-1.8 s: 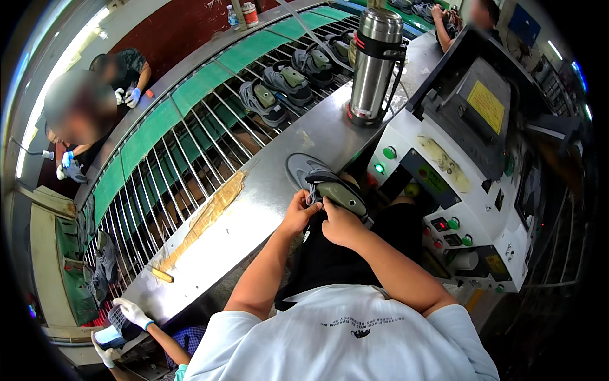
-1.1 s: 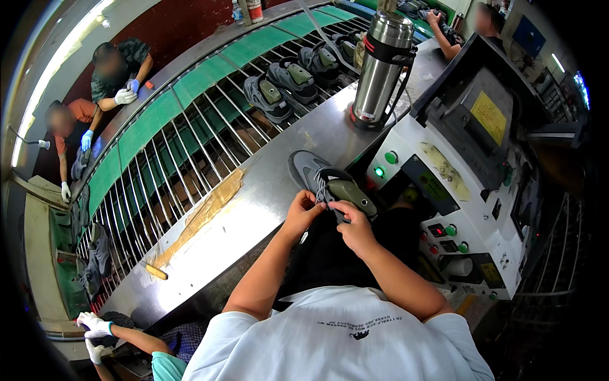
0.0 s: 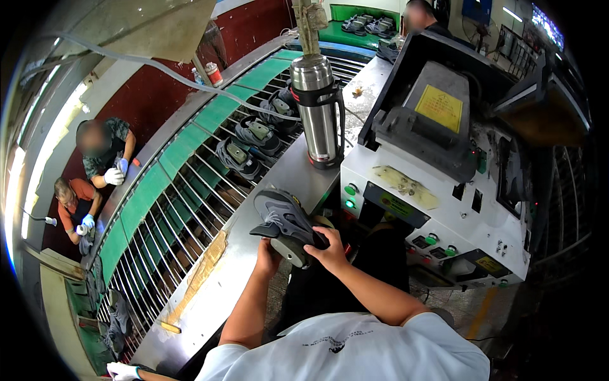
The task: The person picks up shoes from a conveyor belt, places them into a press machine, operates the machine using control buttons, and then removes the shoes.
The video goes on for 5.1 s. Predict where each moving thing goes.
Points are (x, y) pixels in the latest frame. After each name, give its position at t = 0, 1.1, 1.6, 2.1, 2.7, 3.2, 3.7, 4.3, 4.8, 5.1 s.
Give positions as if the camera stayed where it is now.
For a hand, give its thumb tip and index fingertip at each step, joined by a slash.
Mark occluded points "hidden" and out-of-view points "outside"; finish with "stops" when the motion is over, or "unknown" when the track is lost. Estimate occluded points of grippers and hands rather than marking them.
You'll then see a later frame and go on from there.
gray sneaker on a green last: (288, 227) (274, 210) (274, 210) (274, 210) (276, 210) (406, 236) (531, 165) (516, 167) (519, 172) (519, 172)
gray sneaker on a green last: hidden (514, 169) (523, 225) (217, 193) (214, 187) (221, 173) stops
left hand: (268, 235)/(279, 229) (260, 242)/(259, 247) (310, 234)/(316, 222) (210, 215)/(217, 200) (212, 179)/(207, 183) (275, 217)/(273, 217) (284, 216)/(281, 217) (283, 214)/(280, 218) (428, 269)/(427, 268) (421, 256)/(421, 256)
right hand: (306, 248)/(315, 229) (519, 172)/(534, 173) (506, 235)/(514, 225) (305, 208)/(311, 187) (287, 228)/(295, 206) (428, 268)/(415, 250) (527, 177)/(537, 167) (508, 174)/(519, 168) (501, 294)/(494, 293) (476, 286)/(471, 289)

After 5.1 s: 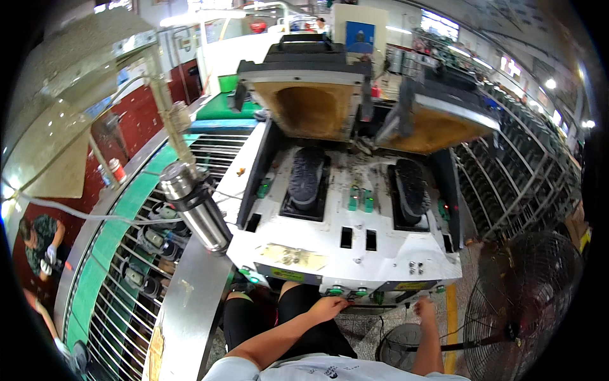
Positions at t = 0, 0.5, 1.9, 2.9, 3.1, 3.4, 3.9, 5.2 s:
gray sneaker on a green last: (305, 176) (306, 178) (181, 335) (134, 316) stops
gray sneaker on a green last: hidden (105, 377) (105, 377) (105, 377) (105, 377) (104, 376) outside (315, 169)
left hand: (341, 303)/(342, 303) (204, 325)/(207, 325) (164, 353)/(169, 342) (123, 364)/(119, 362) outside/(115, 379) outside/(111, 380) outside (202, 337)/(199, 337)
right hand: (416, 300)/(412, 304) (297, 169)/(320, 151) (209, 351)/(200, 333) (195, 343)/(194, 342) (195, 345)/(194, 343) (198, 347)/(197, 346) (192, 345)/(194, 344) (312, 165)/(340, 147)

